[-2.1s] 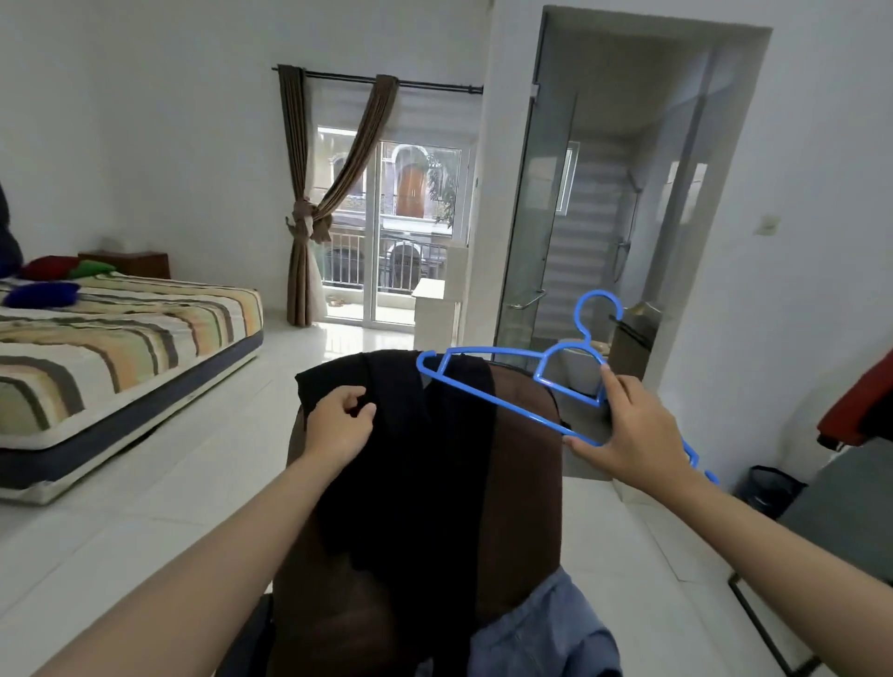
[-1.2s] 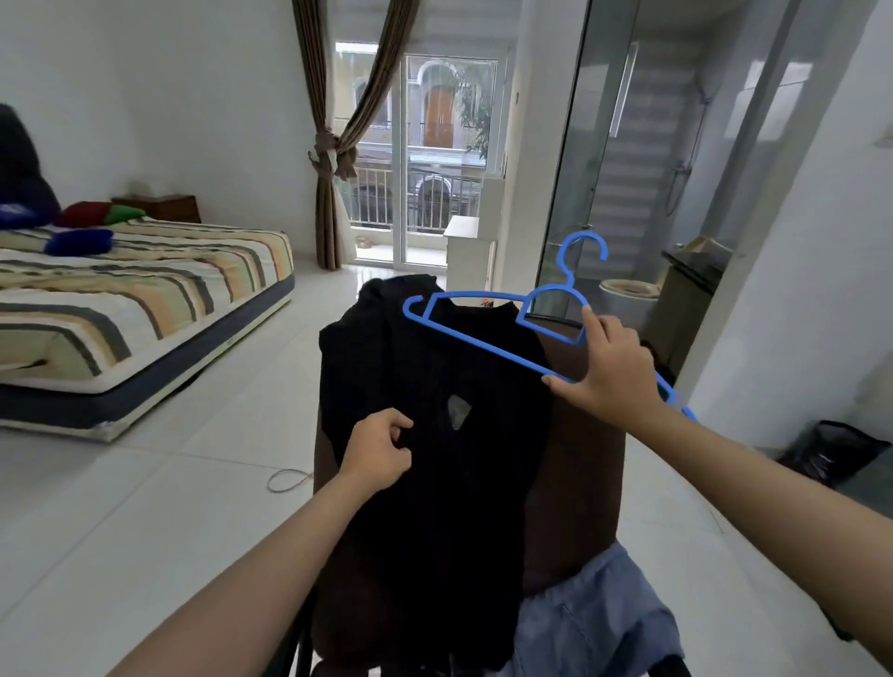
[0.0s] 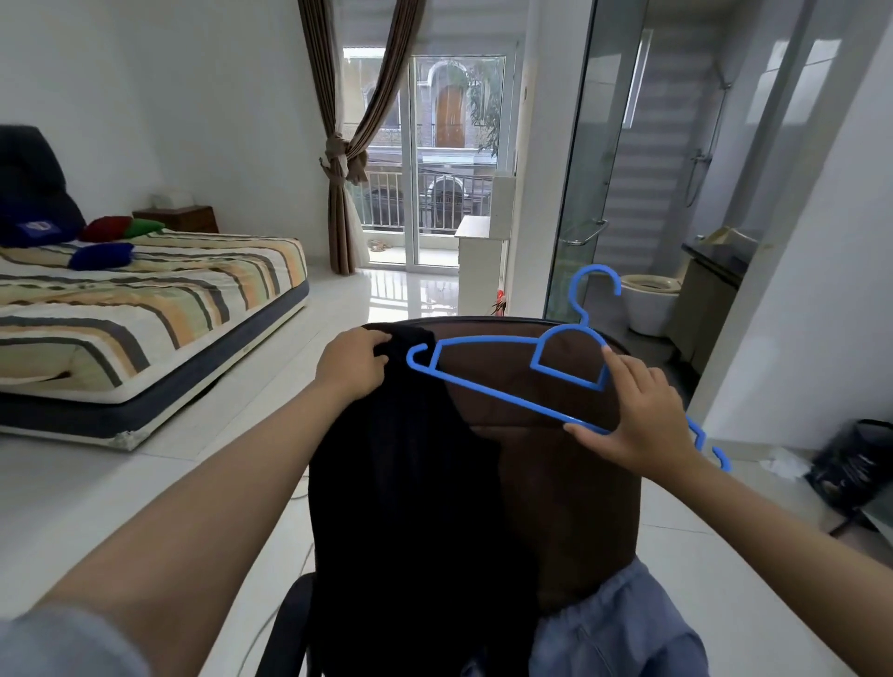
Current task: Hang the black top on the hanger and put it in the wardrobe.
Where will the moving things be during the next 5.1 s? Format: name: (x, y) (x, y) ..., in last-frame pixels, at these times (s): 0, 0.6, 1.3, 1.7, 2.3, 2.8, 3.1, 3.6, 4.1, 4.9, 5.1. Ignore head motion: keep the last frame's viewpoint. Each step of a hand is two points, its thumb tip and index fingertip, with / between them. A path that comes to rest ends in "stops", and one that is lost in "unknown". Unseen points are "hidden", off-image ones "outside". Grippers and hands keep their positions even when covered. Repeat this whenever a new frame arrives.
blue plastic hanger: (567, 377) (587, 393) (584, 393) (585, 380) (608, 284) (574, 250) (595, 266) (566, 234) (445, 217) (617, 358) (623, 359)
black long-sleeved top: (412, 510) (421, 516) (416, 517) (425, 521) (457, 518) (486, 516) (483, 526) (452, 529) (437, 537) (618, 632) (613, 627)
left hand: (383, 353)/(387, 330) (438, 342)/(410, 337) (395, 349)/(414, 351) (408, 332)/(436, 329) (448, 234)/(474, 208) (565, 148)/(595, 126) (536, 183)/(621, 121) (499, 133)/(599, 64) (363, 160)/(445, 121) (487, 314)/(524, 298) (488, 298)/(530, 292)
right hand: (569, 428)/(603, 354) (586, 443)/(628, 373) (581, 446)/(624, 374) (586, 431)/(634, 360) (604, 356)/(676, 244) (582, 329)/(636, 186) (605, 343)/(662, 191) (588, 488)/(586, 388) (739, 399)/(743, 383) (718, 353)/(716, 332) (730, 379)/(731, 336)

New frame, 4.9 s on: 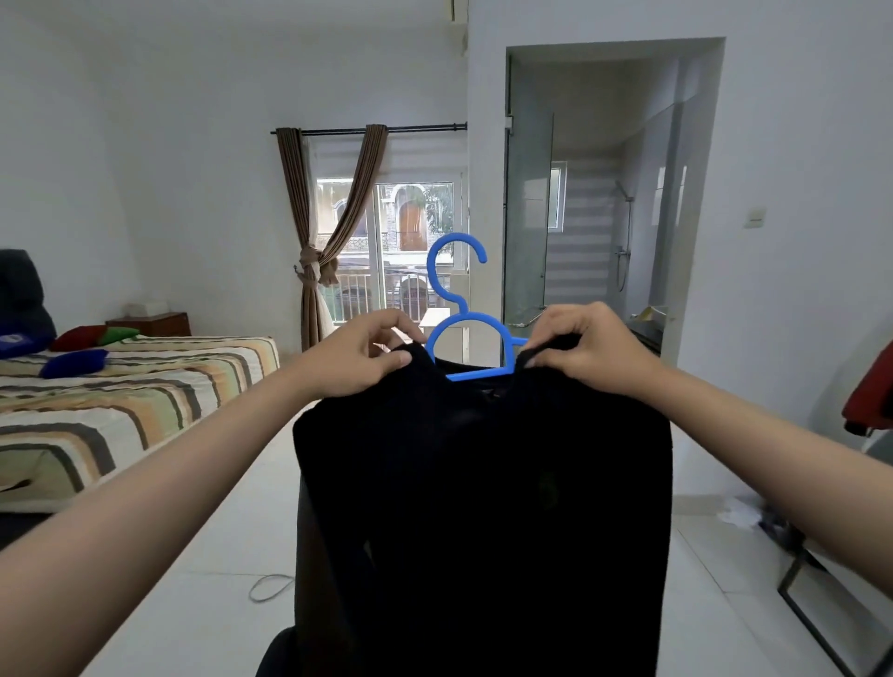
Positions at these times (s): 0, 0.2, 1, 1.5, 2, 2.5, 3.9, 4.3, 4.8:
blue plastic hanger: (476, 371) (478, 371) (503, 354) (510, 354) (489, 359) (579, 405) hidden hidden hidden
black long-sleeved top: (488, 523) (484, 519) (493, 511) (500, 507) (468, 550) outside hidden hidden hidden
left hand: (408, 355)/(425, 344) (410, 347)/(429, 341) (398, 352)/(424, 328) (416, 359)/(440, 332) (345, 379)/(379, 353) (260, 398)/(246, 346) unknown
right hand: (525, 365)/(517, 353) (524, 374)/(523, 354) (502, 341)/(500, 289) (493, 354)/(474, 295) (469, 363)/(457, 286) (565, 387)/(560, 206) unknown

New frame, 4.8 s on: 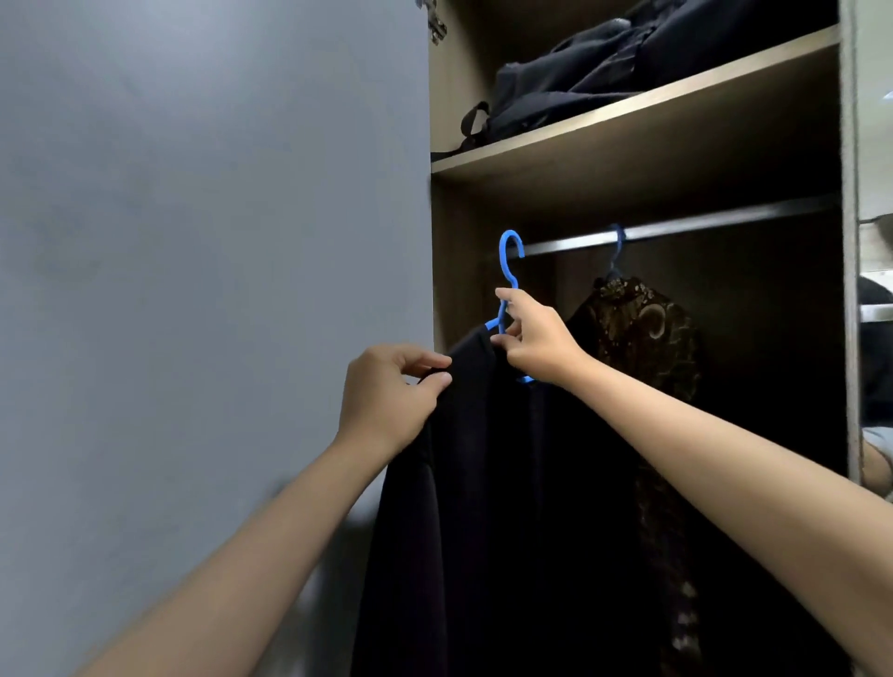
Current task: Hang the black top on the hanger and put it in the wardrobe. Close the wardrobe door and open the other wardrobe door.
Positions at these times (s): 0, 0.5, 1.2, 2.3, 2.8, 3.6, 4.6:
blue plastic hanger: (513, 335) (533, 290) (535, 300) (514, 305) (514, 305) hidden hidden
black long-sleeved top: (495, 523) (524, 418) (532, 404) (486, 502) (486, 502) hidden hidden
white wardrobe door: (223, 335) (223, 335) (223, 335) (223, 335) (298, 424) (564, 471) (566, 376)
left hand: (446, 372)/(452, 359) (480, 316)/(483, 307) (485, 324)/(490, 318) (53, 576)/(61, 486) outside outside/(803, 568) (783, 659)/(829, 523)
right hand: (495, 338)/(499, 288) (516, 297)/(528, 259) (523, 311)/(532, 278) (208, 462)/(200, 400) (29, 513)/outside (779, 515)/(757, 348) (852, 432)/(827, 342)

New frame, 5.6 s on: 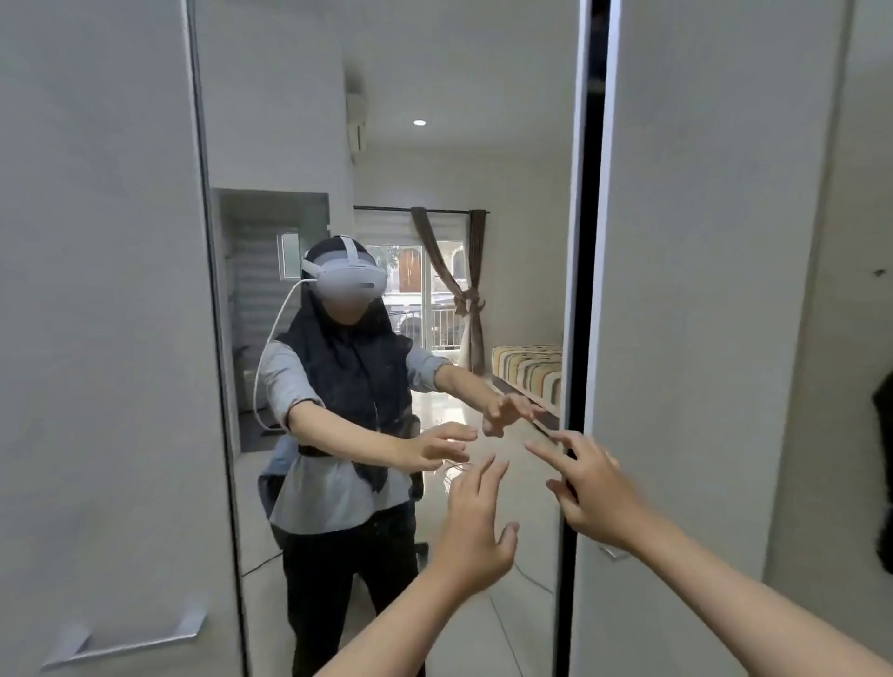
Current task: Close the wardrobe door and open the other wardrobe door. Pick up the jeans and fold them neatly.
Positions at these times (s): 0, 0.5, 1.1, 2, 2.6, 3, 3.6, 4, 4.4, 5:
white wardrobe door: (698, 328) (698, 328) (707, 386) (782, 473) outside outside outside outside stops
left hand: (519, 517)/(505, 453) (603, 512)/(586, 464) (603, 522)/(599, 474) (730, 592)/(780, 571) outside outside outside outside outside unknown
right hand: (551, 485)/(527, 443) (622, 530)/(589, 486) (635, 563)/(602, 511) (760, 668)/(779, 604) outside outside outside outside outside unknown

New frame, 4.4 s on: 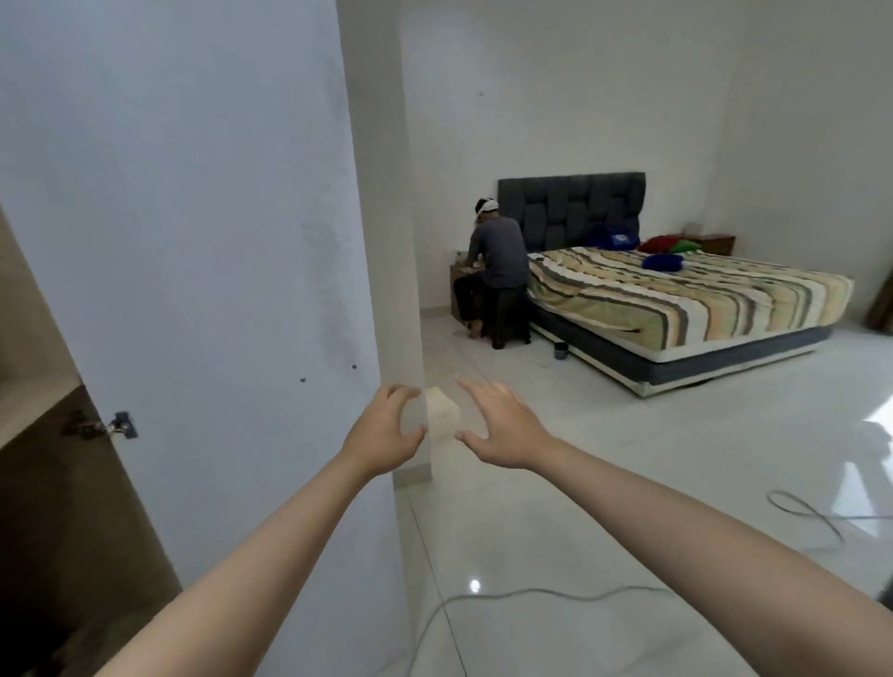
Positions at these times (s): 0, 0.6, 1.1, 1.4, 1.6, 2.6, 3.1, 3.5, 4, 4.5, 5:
left hand: (427, 425)/(415, 387) outside outside outside outside outside outside outside outside unknown
right hand: (457, 431)/(459, 376) outside outside outside outside outside outside outside outside unknown

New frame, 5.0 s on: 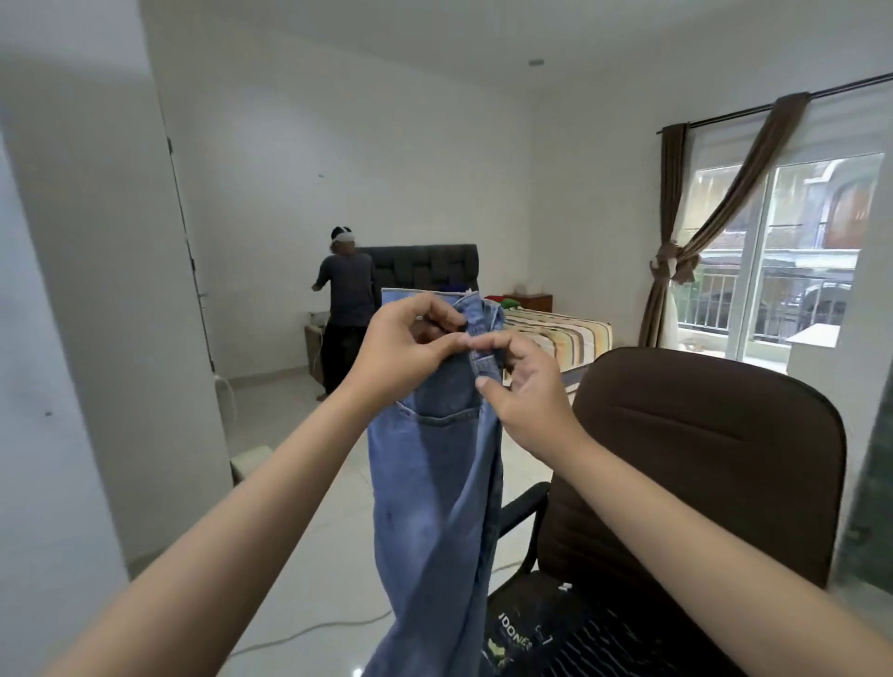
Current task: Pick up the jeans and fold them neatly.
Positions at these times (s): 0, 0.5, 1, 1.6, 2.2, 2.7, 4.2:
light blue jeans: (440, 475) (404, 452) (410, 415) (370, 423) (394, 469) (459, 477) (428, 503)
left hand: (469, 339)/(460, 326) (355, 398)/(352, 360) (373, 315)/(372, 279) (371, 246)/(376, 204) (338, 287)/(359, 275) (382, 364)/(401, 345) (357, 413)/(356, 355)
right hand: (477, 379)/(470, 345) (430, 336)/(416, 292) (476, 290)/(484, 238) (431, 408)/(481, 338) (470, 357)/(458, 325) (514, 321)/(509, 293) (464, 349)/(475, 317)

